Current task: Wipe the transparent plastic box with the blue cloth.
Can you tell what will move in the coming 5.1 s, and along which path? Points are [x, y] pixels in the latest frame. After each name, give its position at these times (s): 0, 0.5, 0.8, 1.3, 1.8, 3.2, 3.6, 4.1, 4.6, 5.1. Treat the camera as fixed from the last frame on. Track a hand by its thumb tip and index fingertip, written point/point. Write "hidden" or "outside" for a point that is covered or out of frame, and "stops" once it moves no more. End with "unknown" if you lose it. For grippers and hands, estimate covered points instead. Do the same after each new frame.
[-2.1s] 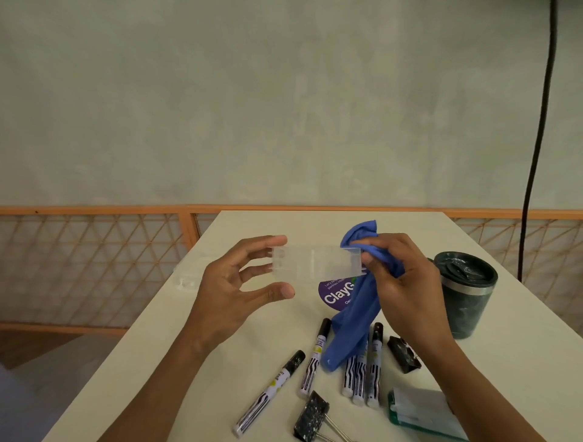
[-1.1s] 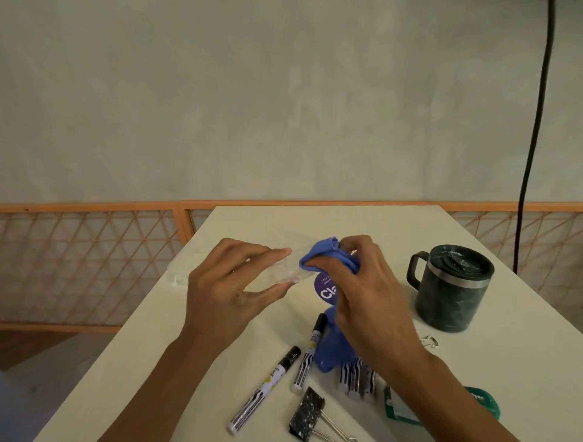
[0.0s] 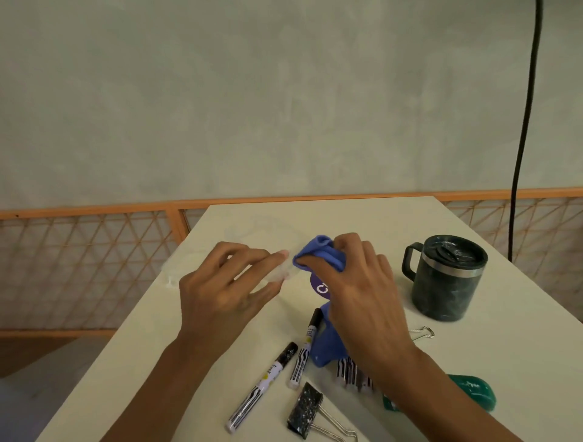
transparent plastic box: [284, 266] [288, 269] [286, 253] [276, 245] [268, 245] [234, 270] stops
blue cloth: [326, 305] [330, 290] [343, 296] [332, 288] [344, 297] [342, 306] stops
left hand: [274, 266]/[271, 250] [289, 278]/[276, 250] [279, 277]/[255, 228] [265, 269]/[248, 234] [262, 262]/[243, 235] [222, 278]/[226, 268] [223, 276]/[217, 253] [180, 279]/[189, 268] [223, 277]/[231, 263] [219, 274]/[227, 265]
right hand: [339, 296]/[309, 253] [308, 286]/[303, 240] [337, 269]/[328, 232] [326, 271]/[325, 233] [354, 268]/[344, 232] [342, 272]/[341, 247] [343, 273]/[340, 248] stops

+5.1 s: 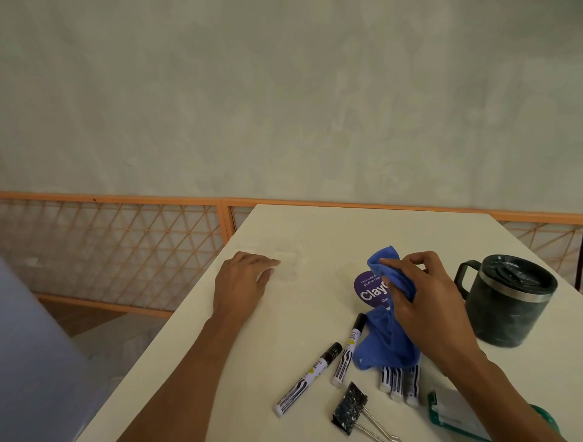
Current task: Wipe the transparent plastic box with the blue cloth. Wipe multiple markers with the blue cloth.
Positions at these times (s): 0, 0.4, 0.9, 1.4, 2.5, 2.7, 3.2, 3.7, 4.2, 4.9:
blue cloth: [386, 317] [387, 317] [391, 317] [391, 317] [389, 312] [370, 303] [373, 308] [369, 270] [367, 266] [379, 310]
white marker with black cap: [309, 378] [309, 378] [309, 378] [309, 378] [346, 281] [338, 277] [340, 276] [335, 272] [333, 276] [340, 280]
left hand: [268, 269]/[276, 261] [271, 268]/[277, 261] [312, 293]/[291, 302] [329, 382]/[300, 358] [347, 283]/[350, 281] [340, 276]/[343, 274] [342, 279]/[343, 274] [339, 279]/[335, 269] [337, 281]/[332, 269] [343, 286]/[341, 272]
right hand: [390, 283]/[389, 260] [390, 281]/[387, 259] [399, 272]/[407, 253] [404, 263]/[409, 261] [394, 261]/[394, 248] [367, 288]/[367, 250] [378, 306]/[372, 246] [370, 315]/[359, 257] [365, 322]/[355, 258] [379, 266]/[377, 251]

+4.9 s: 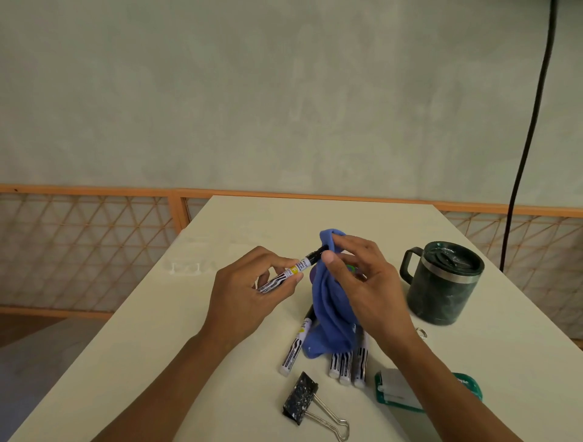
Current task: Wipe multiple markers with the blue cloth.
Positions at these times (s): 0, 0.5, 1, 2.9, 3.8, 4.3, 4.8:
blue cloth: [330, 299] [330, 301] [325, 304] [325, 303] [335, 299] [335, 300] [316, 292]
white marker with black cap: [292, 271] [289, 269] [278, 257] [290, 267] [296, 269] [289, 254] [285, 254]
left hand: [295, 277]/[293, 263] [293, 274]/[291, 261] [280, 265]/[274, 253] [290, 265]/[276, 264] [288, 268]/[294, 268] [283, 260]/[282, 253] [281, 259]/[281, 251]
right hand: [330, 256]/[328, 240] [324, 266]/[324, 247] [317, 253]/[324, 257] [326, 286]/[317, 245] [334, 264]/[334, 240] [349, 288]/[333, 238] [312, 301]/[305, 237]

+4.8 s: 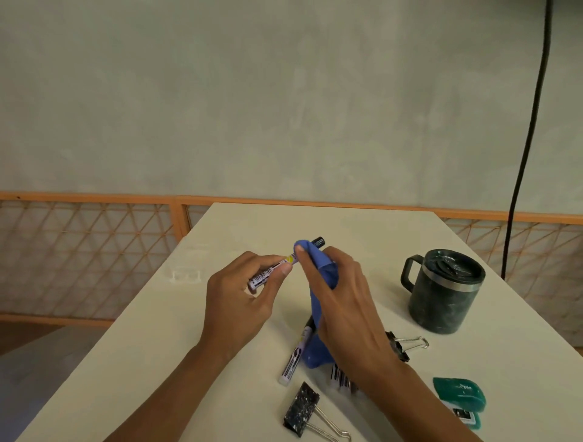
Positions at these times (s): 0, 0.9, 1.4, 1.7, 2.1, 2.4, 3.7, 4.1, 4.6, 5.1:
blue cloth: [317, 301] [324, 307] [329, 312] [328, 313] [329, 300] [321, 300] [335, 301] [338, 307] [341, 307] [332, 310]
white marker with black cap: [286, 262] [285, 262] [290, 264] [288, 264] [288, 264] [285, 263] [291, 258] [310, 273] [329, 272] [321, 268]
left hand: [282, 268]/[282, 260] [281, 271]/[277, 258] [278, 270]/[279, 255] [274, 269]/[279, 255] [272, 269]/[277, 259] [272, 268]/[276, 253] [286, 267]/[282, 253] [308, 281]/[305, 266] [311, 297]/[308, 287] [306, 299]/[308, 292]
right hand: [313, 310]/[305, 245] [326, 306]/[315, 248] [340, 305]/[335, 244] [340, 296]/[328, 247] [332, 283]/[337, 236] [328, 299]/[321, 242] [346, 254]/[341, 240] [339, 256]/[342, 246] [351, 248]/[353, 247] [325, 269]/[326, 249]

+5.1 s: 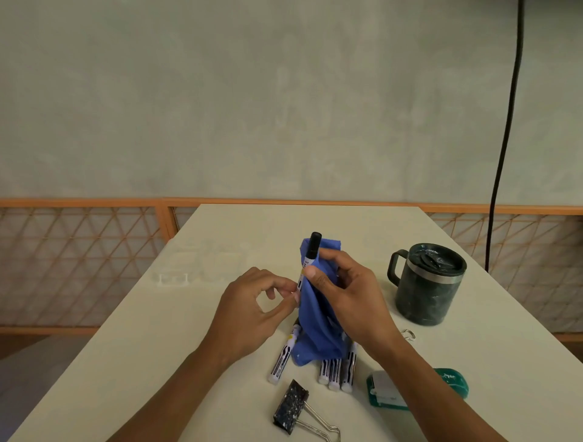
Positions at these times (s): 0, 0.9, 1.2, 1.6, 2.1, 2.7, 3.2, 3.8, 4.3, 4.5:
blue cloth: [319, 307] [311, 303] [314, 313] [305, 309] [298, 309] [311, 314] [316, 314] [318, 313] [317, 319] [321, 307]
white marker with black cap: [307, 266] [289, 282] [293, 274] [280, 263] [276, 261] [277, 260] [272, 260] [271, 254] [269, 259] [284, 231]
left hand: [294, 297]/[296, 290] [285, 278]/[281, 275] [267, 260]/[270, 257] [253, 253]/[256, 248] [256, 254]/[260, 249] [238, 248]/[245, 243] [230, 247]/[242, 245] [230, 244]/[236, 239] [234, 245]/[241, 230] [261, 258]/[259, 236]
right hand: [310, 267]/[312, 247] [290, 291]/[298, 285] [296, 282]/[305, 271] [307, 278]/[300, 260] [289, 265]/[298, 258] [304, 266]/[312, 276] [315, 265]/[308, 274] [312, 266]/[304, 268] [300, 277]/[301, 276] [315, 255]/[315, 253]

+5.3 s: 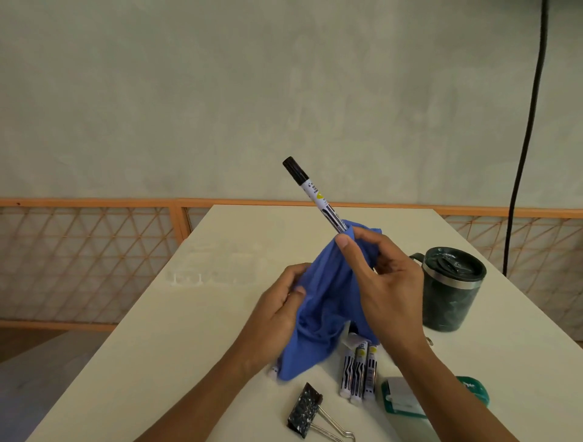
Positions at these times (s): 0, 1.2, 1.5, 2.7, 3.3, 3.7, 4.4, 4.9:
blue cloth: [328, 296] [318, 304] [309, 312] [341, 293] [329, 309] [316, 316] stops
white marker with black cap: [319, 200] [290, 233] [288, 234] [306, 263] [285, 259] [201, 228] [235, 242] [231, 249]
left hand: [302, 283]/[319, 271] [294, 256]/[301, 250] [284, 251]/[291, 250] [291, 273]/[295, 276] [272, 271]/[276, 267] [204, 242]/[200, 238] [237, 250]/[228, 253] [230, 251]/[221, 249]
right hand: [348, 243]/[351, 230] [325, 266]/[328, 251] [313, 281]/[316, 271] [383, 233]/[375, 230] [343, 254]/[337, 240] [325, 272]/[319, 258] stops

